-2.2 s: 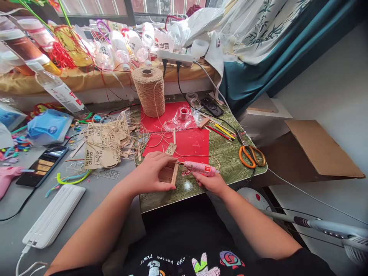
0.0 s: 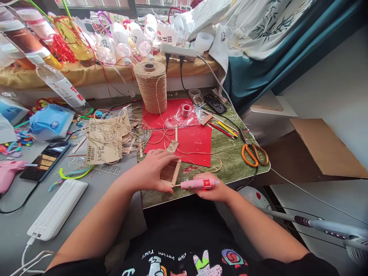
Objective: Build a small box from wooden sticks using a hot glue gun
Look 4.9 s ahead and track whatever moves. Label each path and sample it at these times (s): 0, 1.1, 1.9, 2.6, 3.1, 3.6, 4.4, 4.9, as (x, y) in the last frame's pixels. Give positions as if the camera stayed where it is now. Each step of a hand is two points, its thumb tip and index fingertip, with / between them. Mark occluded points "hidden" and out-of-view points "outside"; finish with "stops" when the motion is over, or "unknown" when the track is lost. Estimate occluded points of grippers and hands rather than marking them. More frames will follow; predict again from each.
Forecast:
pink hot glue gun: (201, 184) (201, 184) (201, 183) (218, 171) (231, 140) (231, 141) (227, 142) (227, 142)
strand of jute twine: (194, 153) (194, 153) (194, 153) (194, 153) (194, 153) (194, 153) (194, 153) (184, 154)
left hand: (175, 194)/(181, 161) (175, 194)/(180, 161) (175, 194)/(180, 161) (174, 194)/(181, 161) (174, 193)/(180, 160) (175, 193)/(180, 160) (173, 192)/(180, 162) (179, 182)/(176, 159)
right hand: (192, 190)/(196, 194) (194, 190)/(201, 191) (194, 191)/(199, 192) (206, 179)/(200, 172) (224, 142)/(221, 137) (227, 144)/(232, 139) (175, 179)/(170, 179) (180, 175)/(175, 173)

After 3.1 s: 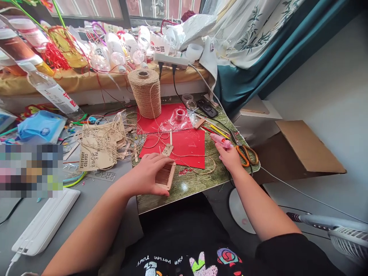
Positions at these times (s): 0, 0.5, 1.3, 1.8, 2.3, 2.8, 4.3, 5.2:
strand of jute twine: (189, 156) (189, 156) (189, 156) (179, 157) (171, 163) (173, 151) (178, 169) (178, 169)
left hand: (170, 196)/(175, 163) (171, 195)/(175, 163) (169, 195)/(175, 165) (175, 184)/(172, 162) (164, 163)/(170, 158) (168, 153)/(171, 153) (172, 152)/(174, 153) (171, 154)/(174, 155)
right hand: (216, 144)/(214, 139) (219, 146)/(223, 141) (170, 181)/(165, 182) (175, 177)/(170, 176) (180, 174)/(175, 171) (180, 153)/(178, 150) (185, 190)/(183, 191) (184, 191)/(182, 191)

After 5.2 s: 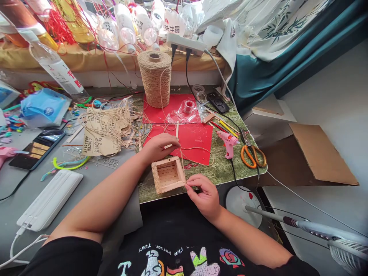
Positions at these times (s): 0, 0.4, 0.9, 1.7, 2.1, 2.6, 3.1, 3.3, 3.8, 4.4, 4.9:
small wooden stick box: (168, 176) (168, 176) (168, 176) (168, 176) (168, 176) (168, 176) (167, 176) (168, 175) (168, 176) (168, 173) (167, 167)
strand of jute twine: (182, 163) (182, 163) (182, 163) (181, 163) (180, 163) (181, 162) (178, 154) (177, 154) (182, 149) (198, 148) (198, 148)
left hand: (178, 147)/(180, 148) (178, 147)/(180, 148) (178, 147)/(180, 147) (176, 148)/(179, 148) (174, 149)/(177, 149) (174, 150)/(178, 150) (172, 149)/(176, 149) (172, 150)/(176, 149) (172, 150)/(174, 150) (169, 152)/(168, 148) (175, 184)/(168, 152)
right hand: (188, 186)/(187, 186) (188, 188)/(186, 186) (188, 188)/(185, 184) (187, 187)/(184, 184) (187, 187)/(184, 184) (191, 182)/(190, 174) (180, 167)/(177, 157) (179, 167)/(178, 155) (173, 195)/(181, 152) (170, 194)/(184, 152) (168, 185)/(191, 151)

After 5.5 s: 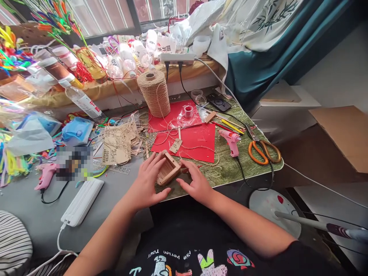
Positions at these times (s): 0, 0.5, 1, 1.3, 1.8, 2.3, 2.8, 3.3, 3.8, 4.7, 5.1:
strand of jute twine: (194, 148) (182, 158) (181, 160) (181, 161) (180, 164) stops
left hand: (168, 185)/(168, 159) (163, 179)/(167, 160) (164, 180)/(168, 161) (164, 180)/(168, 161) (161, 182)/(171, 169) (166, 180)/(175, 174) (169, 178)/(175, 174) (170, 177)/(174, 171) (172, 173)/(172, 152) (157, 179)/(156, 164) (158, 182)/(157, 164)
right hand: (180, 179)/(180, 160) (185, 167)/(179, 159) (182, 165)/(180, 166) (183, 166)/(181, 167) (181, 169)/(179, 170) (181, 169)/(179, 169) (181, 169)/(179, 169) (181, 168)/(180, 169) (181, 167)/(181, 169) (183, 176)/(175, 171) (182, 176)/(175, 172)

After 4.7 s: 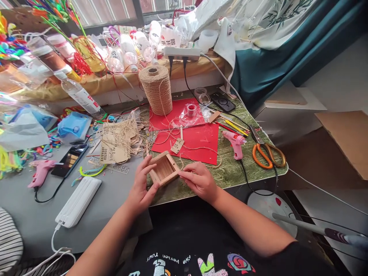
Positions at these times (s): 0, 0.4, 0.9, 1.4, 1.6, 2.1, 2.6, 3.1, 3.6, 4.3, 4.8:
small wooden stick box: (164, 169) (164, 170) (163, 170) (164, 170) (163, 170) (167, 168) (168, 169) (166, 172) (166, 173) (168, 171) (173, 170)
strand of jute twine: (182, 166) (181, 167) (181, 166) (182, 166) (182, 165) (182, 167) (185, 170) (181, 173) (179, 176) stops
left hand: (158, 181)/(157, 165) (158, 184)/(158, 165) (158, 184)/(156, 165) (157, 184)/(157, 165) (152, 184)/(157, 164) (170, 177)/(169, 151) (170, 181)/(156, 152) (169, 184)/(155, 157) (173, 185)/(168, 155) (175, 183)/(171, 150) (177, 181)/(171, 151)
right hand: (185, 178)/(177, 174) (184, 178)/(177, 175) (184, 177)/(178, 173) (186, 174)/(180, 169) (187, 170)/(180, 160) (185, 170)/(182, 170) (185, 173)/(184, 172) (181, 174)/(182, 175) (180, 178)/(180, 178) (181, 179)/(179, 180) (183, 179)/(180, 179)

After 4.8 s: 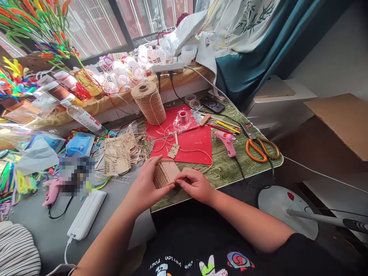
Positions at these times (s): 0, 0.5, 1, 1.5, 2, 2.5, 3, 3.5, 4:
small wooden stick box: (167, 174) (171, 172) (169, 175) (172, 174) (176, 172) (173, 170) (170, 171) (170, 172) (175, 175)
strand of jute twine: (175, 179) (182, 175) (180, 179) (185, 175) (188, 172) (187, 172) (192, 163) (189, 165) (186, 158)
left hand: (172, 183)/(164, 157) (173, 186)/(161, 163) (174, 188)/(161, 164) (175, 185)/(166, 160) (182, 179)/(174, 154) (179, 181)/(166, 154) (171, 177)/(156, 153) (170, 179)/(157, 156) (169, 178)/(164, 159)
right hand: (177, 181)/(175, 182) (184, 176)/(182, 178) (183, 180)/(180, 183) (187, 176)/(185, 177) (189, 174)/(188, 175) (189, 174)/(186, 174) (198, 165)/(193, 163) (191, 165)/(189, 167) (183, 172)/(181, 173)

